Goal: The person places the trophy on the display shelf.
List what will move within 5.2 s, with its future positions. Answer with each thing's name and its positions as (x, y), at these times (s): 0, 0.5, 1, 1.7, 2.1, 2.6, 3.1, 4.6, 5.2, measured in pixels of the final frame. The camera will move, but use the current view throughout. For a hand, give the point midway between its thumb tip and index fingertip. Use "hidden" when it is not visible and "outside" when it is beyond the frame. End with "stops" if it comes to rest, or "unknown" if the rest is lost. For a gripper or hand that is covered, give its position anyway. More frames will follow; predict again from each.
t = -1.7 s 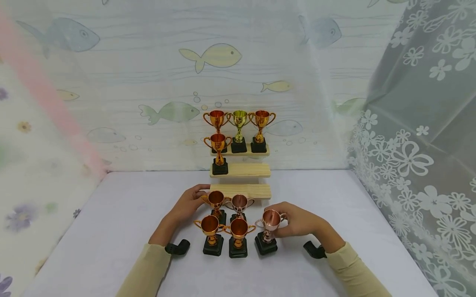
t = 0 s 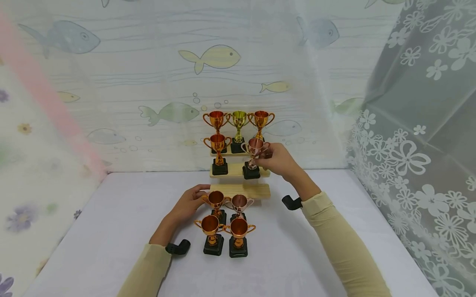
rose-gold trophy with black base: (254, 157) (246, 155) (242, 153) stops
rose-gold trophy with black base: (239, 210) (239, 210) (239, 210) (239, 210) (239, 210) (239, 210) (239, 210) (245, 203) (255, 186)
right hand: (254, 162) (244, 157) (239, 154) (246, 159) (251, 173) (242, 203) (239, 214) (244, 206) (254, 189)

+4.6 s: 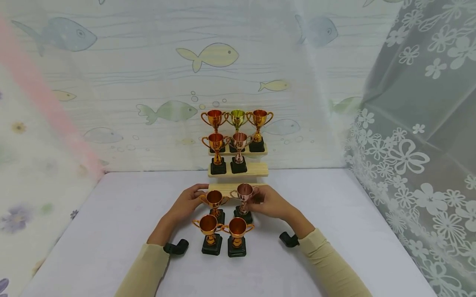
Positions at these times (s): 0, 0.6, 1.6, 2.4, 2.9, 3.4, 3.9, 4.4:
rose-gold trophy with black base: (244, 202) (254, 186) (261, 156) stops
right hand: (243, 205) (253, 188) (261, 161) (259, 156) (263, 166) (251, 197) (244, 227) (237, 238)

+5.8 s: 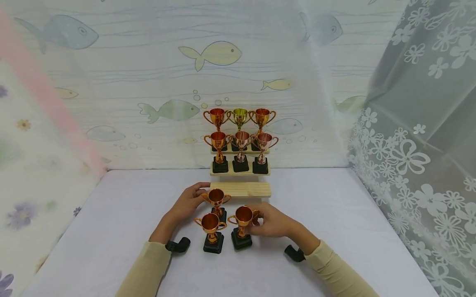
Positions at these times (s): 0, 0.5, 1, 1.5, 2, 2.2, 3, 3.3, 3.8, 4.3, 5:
orange-bronze trophy with black base: (242, 227) (248, 205) (241, 181) (230, 174) (225, 174) (222, 175) stops
right hand: (241, 228) (245, 206) (239, 184) (230, 178) (224, 179) (221, 178) (220, 178) (222, 177) (226, 192) (222, 207) (214, 207)

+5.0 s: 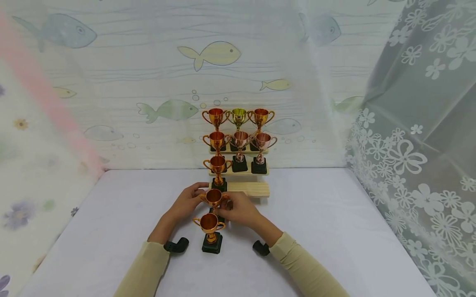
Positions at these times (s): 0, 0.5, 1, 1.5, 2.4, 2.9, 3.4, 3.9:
orange-bronze trophy with black base: (215, 206) (216, 206) (223, 200) (233, 191) (242, 178) stops
right hand: (213, 208) (213, 208) (220, 203) (231, 194) (241, 183) (239, 179) (242, 181) (228, 204)

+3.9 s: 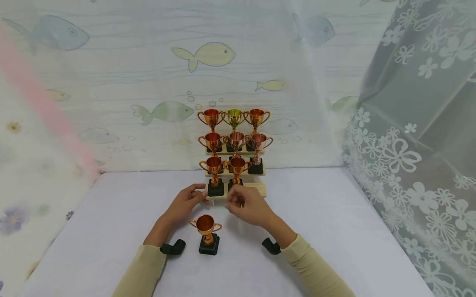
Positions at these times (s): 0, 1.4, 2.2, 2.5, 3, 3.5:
orange-bronze trophy with black base: (207, 234) (216, 227) (249, 195) (258, 185) (262, 178) (258, 177)
right hand: (224, 205) (212, 227) (245, 196) (254, 188) (259, 180) (256, 179)

